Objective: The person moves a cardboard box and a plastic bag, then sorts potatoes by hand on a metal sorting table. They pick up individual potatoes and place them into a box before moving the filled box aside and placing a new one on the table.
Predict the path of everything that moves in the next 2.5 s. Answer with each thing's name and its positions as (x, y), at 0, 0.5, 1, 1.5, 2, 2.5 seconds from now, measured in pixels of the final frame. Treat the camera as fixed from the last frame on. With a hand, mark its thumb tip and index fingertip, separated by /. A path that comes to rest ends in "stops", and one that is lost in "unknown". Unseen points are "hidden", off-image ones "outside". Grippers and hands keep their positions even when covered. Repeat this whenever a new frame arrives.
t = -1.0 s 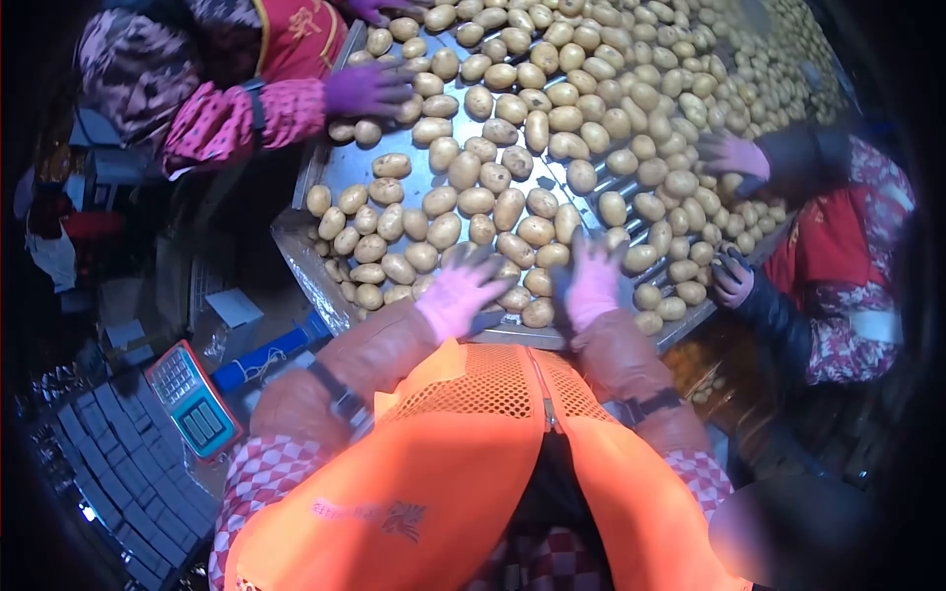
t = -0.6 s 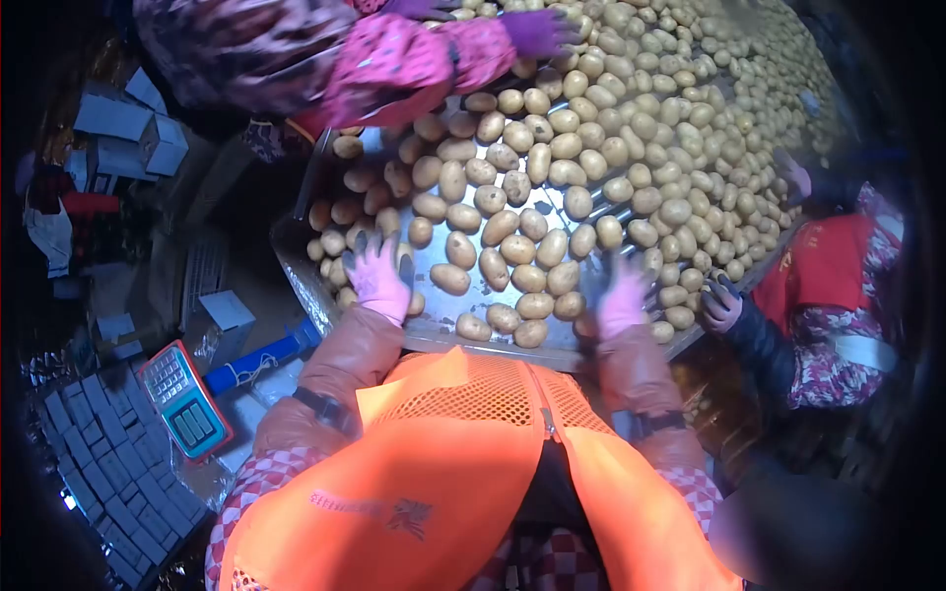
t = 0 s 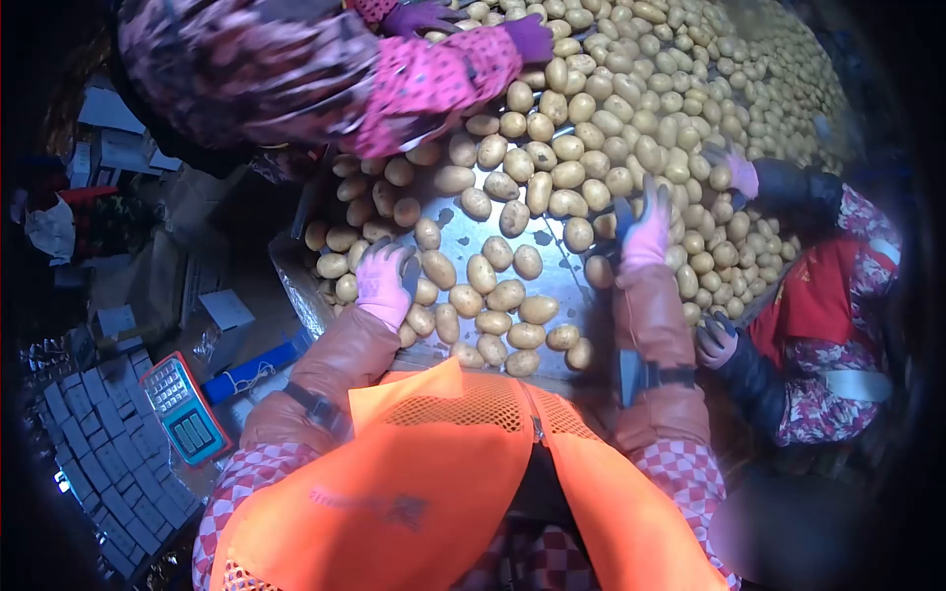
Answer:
left hand: (422, 266)/(417, 246) (453, 316)/(464, 282) (469, 194)/(465, 160) (454, 333)/(473, 311) (429, 300)/(422, 272) (437, 326)/(425, 300)
right hand: (590, 212)/(607, 190) (566, 305)/(561, 295) (496, 337)/(495, 324) (523, 347)/(514, 327) (515, 321)/(518, 277) (512, 338)/(492, 311)

